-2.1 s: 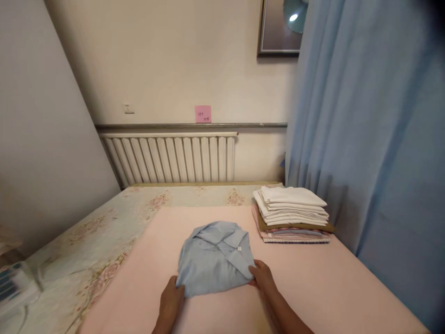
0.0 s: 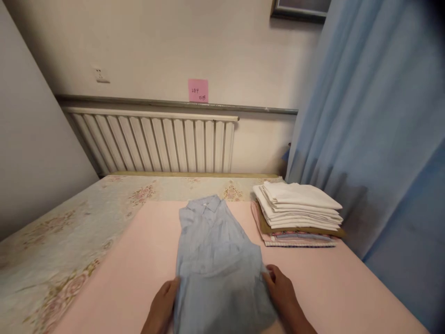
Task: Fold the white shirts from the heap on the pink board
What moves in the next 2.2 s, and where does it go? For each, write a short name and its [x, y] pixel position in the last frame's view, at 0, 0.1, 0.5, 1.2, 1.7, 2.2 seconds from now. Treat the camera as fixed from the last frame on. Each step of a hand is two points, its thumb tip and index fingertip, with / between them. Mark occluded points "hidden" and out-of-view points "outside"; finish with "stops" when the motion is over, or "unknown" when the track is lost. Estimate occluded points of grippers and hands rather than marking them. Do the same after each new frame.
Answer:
light blue collared shirt: [219, 264] [219, 269] [216, 276] [218, 261] [216, 249] [218, 262]
right hand: [266, 273]/[265, 269] [266, 279]/[264, 277] [269, 304]/[264, 300] [242, 273]/[239, 262] [240, 255]/[238, 247] [261, 279]/[258, 275]

